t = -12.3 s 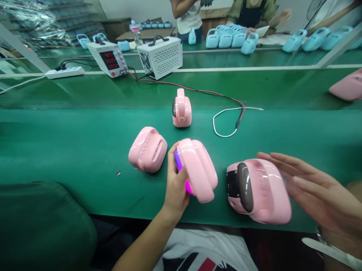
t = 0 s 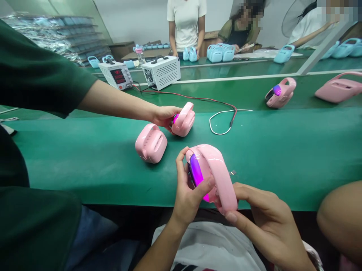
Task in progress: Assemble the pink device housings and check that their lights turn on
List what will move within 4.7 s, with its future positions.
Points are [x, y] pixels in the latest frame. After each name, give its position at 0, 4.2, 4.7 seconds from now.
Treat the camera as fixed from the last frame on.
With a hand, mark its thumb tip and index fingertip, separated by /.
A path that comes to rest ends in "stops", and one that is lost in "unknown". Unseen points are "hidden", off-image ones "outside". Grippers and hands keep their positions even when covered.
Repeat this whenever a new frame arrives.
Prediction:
pink speaker with handle: [210, 177] [269, 95] [269, 95]
pink speaker with handle: [183, 120] [194, 180] [225, 181]
small black USB dongle: hidden [238, 167] [249, 170]
left hand: [213, 173]/[189, 150] [195, 174]/[185, 150] [223, 178]/[213, 156]
right hand: [219, 208]/[216, 208] [240, 170]/[242, 167] [249, 169]/[252, 168]

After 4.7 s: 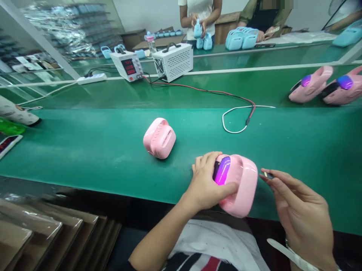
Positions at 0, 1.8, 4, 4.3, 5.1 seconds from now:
pink speaker with handle: [159, 139] [203, 239] hidden [183, 175] [185, 172]
pink speaker with handle: [236, 184] hidden [222, 172] stops
small black USB dongle: [267, 175] hidden [259, 181] stops
right hand: [268, 175]/[271, 173] [217, 223]/[220, 173] [262, 180]/[260, 177] [271, 181]/[272, 183] [271, 177]/[269, 174]

